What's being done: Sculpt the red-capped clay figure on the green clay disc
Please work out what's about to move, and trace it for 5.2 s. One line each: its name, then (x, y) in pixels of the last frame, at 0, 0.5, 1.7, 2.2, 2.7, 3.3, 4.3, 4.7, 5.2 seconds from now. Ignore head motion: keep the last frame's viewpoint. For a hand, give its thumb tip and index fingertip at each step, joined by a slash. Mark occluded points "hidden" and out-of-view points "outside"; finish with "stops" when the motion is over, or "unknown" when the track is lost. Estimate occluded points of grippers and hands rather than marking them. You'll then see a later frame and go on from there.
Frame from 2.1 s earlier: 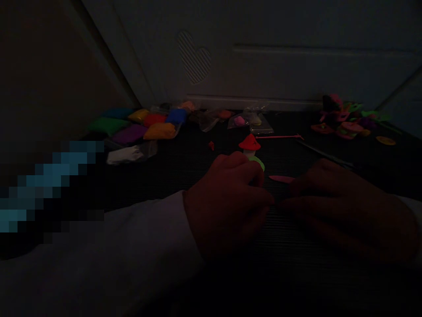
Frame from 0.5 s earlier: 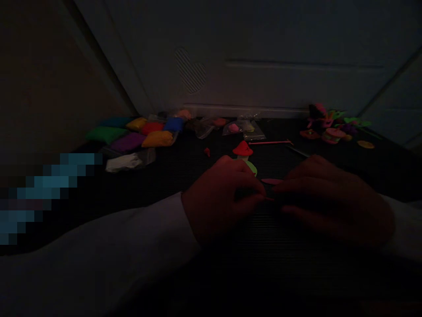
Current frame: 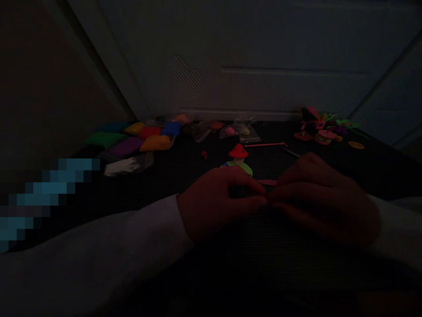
small brown clay strip: (268, 199) (270, 194) (269, 186) (268, 185) (268, 184) (266, 180) (266, 182) (273, 184) (261, 205)
left hand: (265, 202)/(268, 201) (267, 200)/(265, 202) (270, 192)/(269, 192) (271, 192)/(268, 192) (272, 190)/(269, 190) (271, 184)/(269, 184) (270, 186)/(268, 188) (254, 207)/(258, 210) (244, 193)/(247, 191)
right hand: (281, 204)/(271, 199) (284, 201)/(270, 190) (286, 195)/(270, 185) (287, 197)/(269, 184) (279, 201)/(270, 181) (272, 196)/(269, 179) (279, 196)/(275, 178) (287, 192)/(276, 184) (274, 207)/(264, 205)

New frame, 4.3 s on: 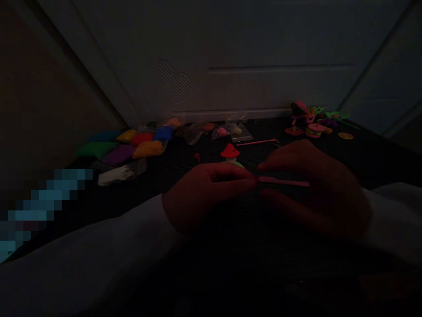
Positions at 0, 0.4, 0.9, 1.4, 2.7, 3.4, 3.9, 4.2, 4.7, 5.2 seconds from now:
small brown clay strip: (255, 180) (264, 181) (255, 202) (255, 205) (256, 206) (253, 204) (252, 204) (252, 204) (246, 181) (236, 176)
left hand: (259, 183)/(258, 185) (247, 205)/(252, 207) (236, 191)/(240, 190) (243, 208)/(251, 211) (246, 212)/(255, 214) (245, 210)/(254, 208) (245, 208)/(254, 207) (229, 181)/(232, 181) (224, 179)/(226, 179) (226, 182)/(228, 185)
right hand: (268, 192)/(262, 175) (277, 187)/(266, 181) (267, 203)/(258, 202) (268, 205)/(258, 207) (268, 207)/(259, 208) (271, 197)/(260, 195) (270, 198)/(259, 195) (263, 205)/(254, 202) (257, 183)/(250, 181) (248, 176)/(245, 175)

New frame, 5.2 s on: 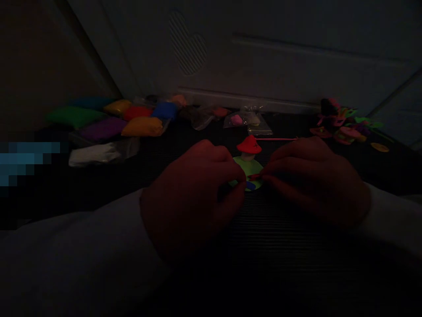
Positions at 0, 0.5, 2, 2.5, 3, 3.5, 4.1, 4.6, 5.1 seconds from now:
pink plastic sculpting knife: hidden hidden (285, 189) (284, 188) (287, 180) (288, 179) (287, 180) (276, 163) (283, 167)
left hand: (244, 184)/(244, 188) (245, 186)/(243, 192) (246, 183)/(262, 175) (246, 184)/(261, 174) (240, 173)/(242, 158) (243, 188)/(233, 137) (236, 169)/(226, 127) unknown
right hand: (271, 180)/(265, 177) (272, 179)/(265, 177) (302, 195)/(287, 193) (303, 197)/(287, 193) (303, 189)/(288, 185) (302, 183)/(286, 176) (299, 183)/(285, 175) (287, 170)/(273, 169) (292, 170)/(283, 172)

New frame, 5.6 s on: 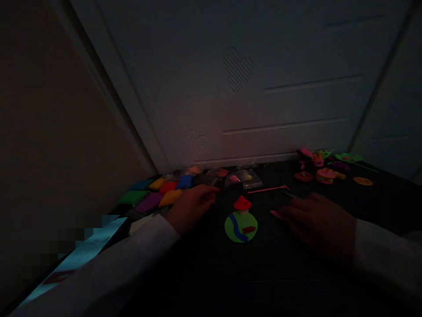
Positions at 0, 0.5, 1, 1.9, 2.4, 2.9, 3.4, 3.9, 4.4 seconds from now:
left hand: (214, 199)/(218, 191) (210, 196)/(217, 191) (212, 192)/(214, 189) (221, 203)/(214, 206) (162, 161)/(168, 159) (202, 185)/(196, 192) (212, 199)/(216, 195) (214, 202)/(208, 200) (213, 200)/(213, 197)

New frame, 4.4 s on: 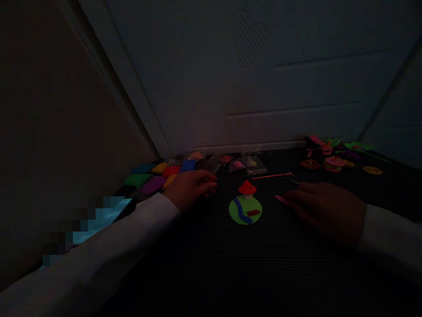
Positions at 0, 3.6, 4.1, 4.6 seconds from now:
left hand: (216, 184)/(217, 182) (217, 185)/(221, 182) (217, 183)/(221, 179) (222, 191)/(216, 188)

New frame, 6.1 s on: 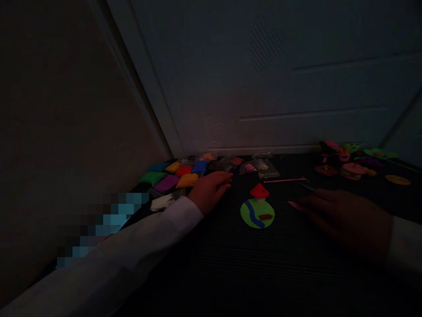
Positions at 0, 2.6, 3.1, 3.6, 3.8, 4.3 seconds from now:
left hand: (230, 185)/(234, 177) (228, 179)/(227, 184) (225, 180)/(225, 178) (228, 175)/(222, 188) (225, 177)/(224, 179) (226, 174)/(223, 186)

